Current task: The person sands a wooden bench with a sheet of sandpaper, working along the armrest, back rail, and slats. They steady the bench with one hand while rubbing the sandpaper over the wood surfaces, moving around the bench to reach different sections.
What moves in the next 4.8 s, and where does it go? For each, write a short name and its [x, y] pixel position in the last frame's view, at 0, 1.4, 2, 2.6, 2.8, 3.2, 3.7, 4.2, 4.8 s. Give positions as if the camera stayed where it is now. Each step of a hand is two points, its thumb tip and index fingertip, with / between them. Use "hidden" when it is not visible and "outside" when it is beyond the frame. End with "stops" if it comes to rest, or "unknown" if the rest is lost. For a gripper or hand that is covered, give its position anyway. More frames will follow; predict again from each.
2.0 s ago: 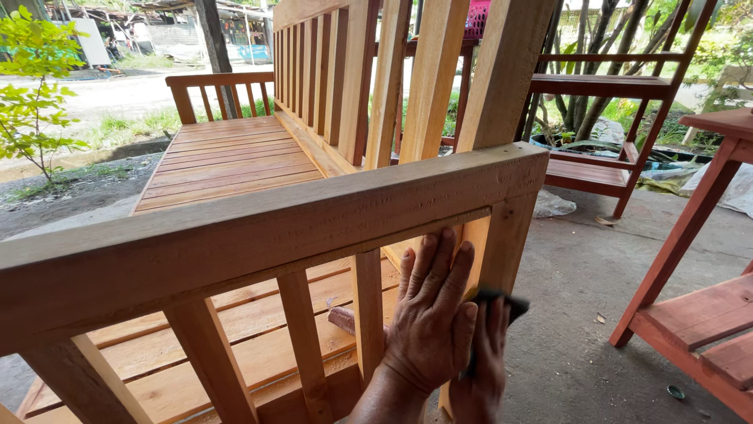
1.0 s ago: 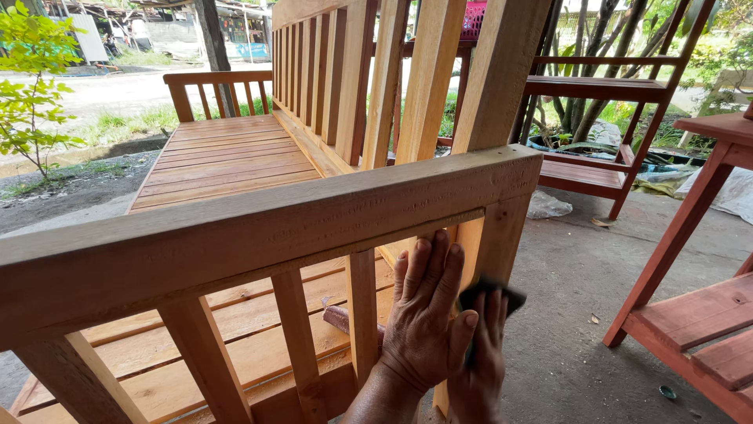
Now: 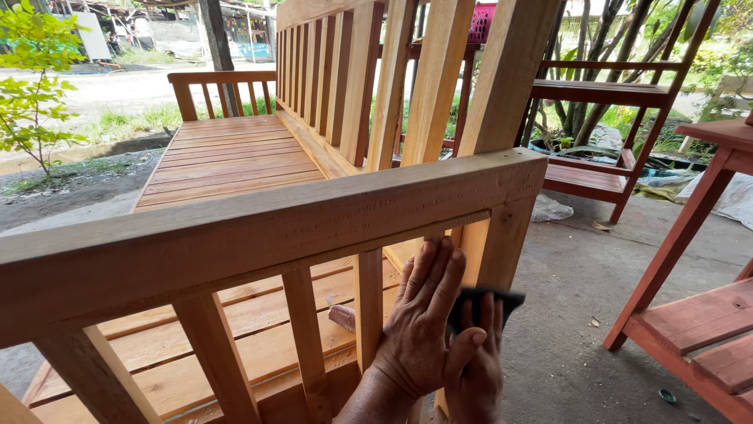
dark sandpaper sheet: [486, 306] [476, 307] [489, 286] [528, 328] [532, 340] [482, 328] [470, 321] [466, 311] [446, 286]
left hand: [481, 329]/[452, 252] [457, 295]/[452, 237] [460, 292]/[475, 237] [467, 286]/[468, 278] [479, 300]/[483, 298] [407, 318]/[380, 278] [394, 283]/[373, 268] [390, 286]/[369, 272] [381, 286]/[360, 274]
right hand: [450, 331]/[467, 298] [475, 283]/[464, 278] [479, 285]/[466, 289] [503, 336]/[496, 310] [485, 349]/[484, 314] [484, 350]/[491, 305] [475, 323]/[471, 293] [467, 322]/[458, 289] [451, 288]/[437, 268]

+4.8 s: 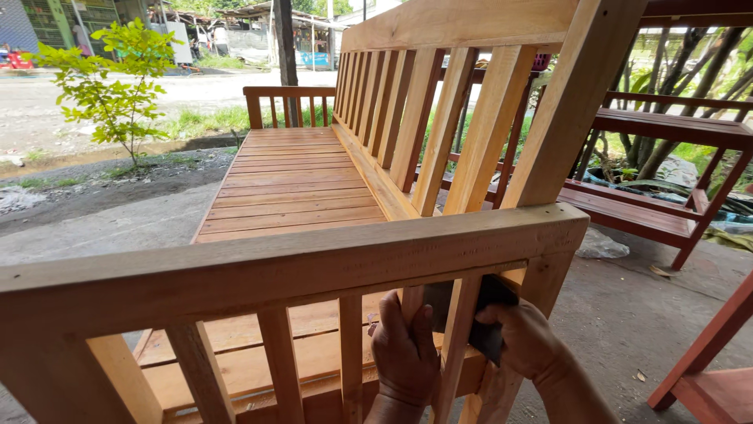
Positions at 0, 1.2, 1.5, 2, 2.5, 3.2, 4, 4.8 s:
dark sandpaper sheet: [485, 313] [486, 333] [507, 367] [570, 383] [574, 420] [585, 413] [549, 364] [532, 344]
left hand: [423, 307]/[404, 293] [435, 312]/[432, 303] [472, 331]/[474, 321] [517, 357]/[521, 340] [529, 370]/[527, 328] [539, 373]/[530, 325] [504, 342]/[483, 288] [491, 382]/[455, 324]
right hand: [489, 317]/[477, 295] [485, 373]/[505, 306] [498, 388]/[528, 326] [557, 383]/[584, 355] outside/[551, 412] outside/[562, 411] [530, 377]/[528, 362] [516, 360]/[514, 368]

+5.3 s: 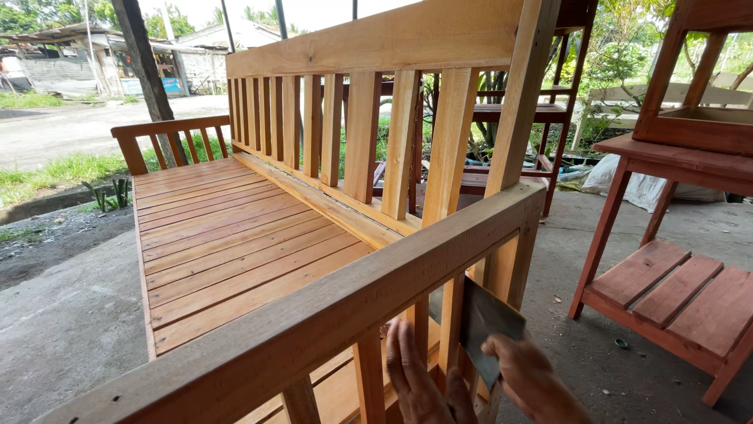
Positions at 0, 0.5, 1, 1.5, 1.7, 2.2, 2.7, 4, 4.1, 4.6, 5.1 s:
dark sandpaper sheet: [488, 326] [492, 332] [492, 329] [477, 304] [476, 344] [489, 349] [482, 335] [499, 324] [495, 349] [495, 354] [496, 347]
left hand: [442, 364]/[410, 329] [436, 325]/[429, 328] [435, 327]/[426, 325] [435, 326]/[425, 330] [433, 326]/[426, 330] [433, 327]/[430, 329] [434, 321]/[433, 329] [435, 319]/[430, 345] [436, 319]/[431, 344] [434, 320]/[429, 344] [435, 320]/[424, 324]
right hand: [486, 336]/[487, 339] [485, 347]/[487, 352] [489, 349]/[488, 344] [472, 334]/[475, 324] [468, 362]/[473, 304] [483, 346]/[482, 337] [475, 357]/[487, 347] [478, 360]/[496, 328] [479, 355]/[490, 339] [489, 367]/[475, 363] [497, 378]/[497, 357]

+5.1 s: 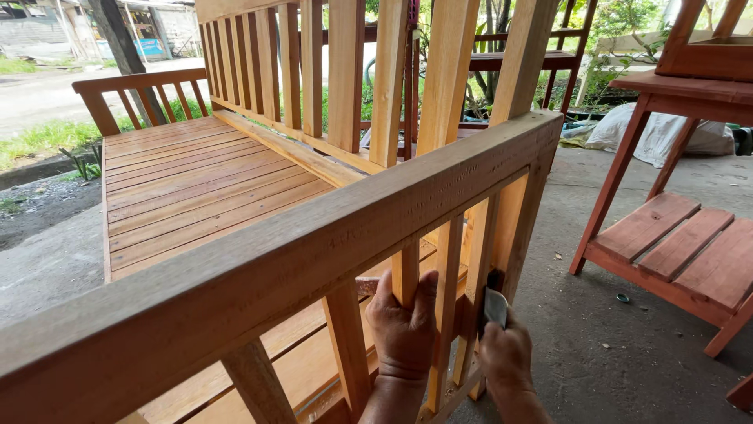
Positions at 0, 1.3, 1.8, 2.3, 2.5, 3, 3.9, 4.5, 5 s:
dark sandpaper sheet: [494, 303] [499, 318] [495, 330] [482, 358] [488, 369] [494, 368] [489, 375] [479, 360] [486, 374]
left hand: [430, 273]/[418, 278] [468, 264]/[456, 258] [466, 266]/[454, 260] [468, 269]/[456, 259] [467, 270]/[455, 258] [466, 269]/[452, 259] [464, 269]/[452, 260] stops
right hand: [495, 334]/[495, 313] [493, 334]/[485, 325] [492, 334]/[482, 327] [469, 336]/[460, 355] [474, 340]/[461, 351] [491, 348]/[477, 349] [483, 371]/[467, 360] [474, 371]/[462, 351] [481, 374]/[466, 349]

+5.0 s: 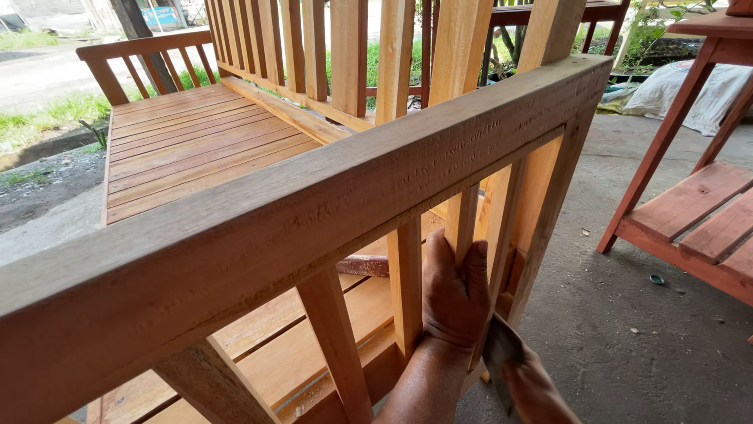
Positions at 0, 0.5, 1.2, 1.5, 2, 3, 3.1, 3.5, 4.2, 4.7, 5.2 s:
dark sandpaper sheet: [501, 352] [505, 357] [503, 357] [494, 349] [482, 356] [485, 377] [490, 366] [478, 368] [480, 367] [481, 367] [489, 381]
right hand: [496, 353]/[481, 326] [500, 362]/[486, 329] [499, 338]/[485, 328] [499, 328]/[481, 321] [464, 339]/[452, 321] [479, 348]/[462, 343] [488, 343]/[473, 338] [473, 343]/[453, 341] [459, 347]/[451, 336] [453, 358]/[451, 341] [463, 349]/[455, 340]

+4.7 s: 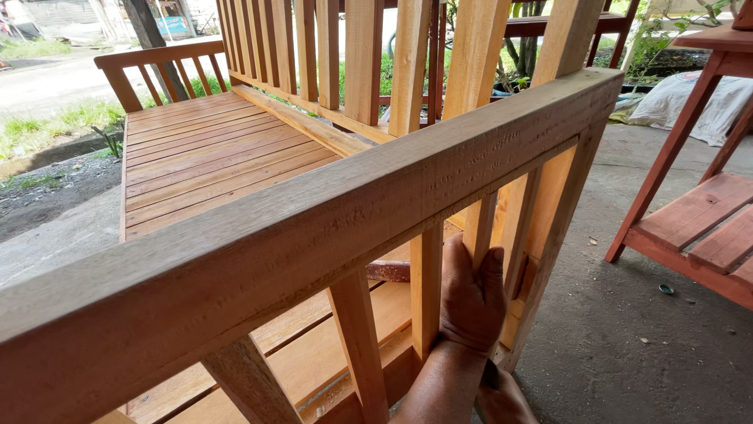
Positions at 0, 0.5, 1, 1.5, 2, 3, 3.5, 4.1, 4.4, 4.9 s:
dark sandpaper sheet: [489, 375] [497, 390] [494, 388] [491, 386] [487, 385] [483, 365] [494, 372] [496, 288] [496, 262] [493, 283]
left hand: [496, 249]/[479, 236] [496, 250]/[481, 238] [497, 249]/[482, 237] [496, 248]/[478, 235] [495, 249]/[480, 237] [491, 248]/[478, 238] [485, 246]/[473, 242] [476, 252]/[476, 244] [476, 255]/[473, 235] [454, 253]/[461, 231]
right hand: [462, 365]/[458, 348] [471, 357]/[462, 347] [456, 365]/[457, 355] [460, 360]/[458, 350] [470, 354]/[464, 336] [478, 350]/[465, 346] [498, 352]/[486, 333] [478, 316]/[481, 300] [477, 286]/[474, 278] [482, 293]/[479, 278]

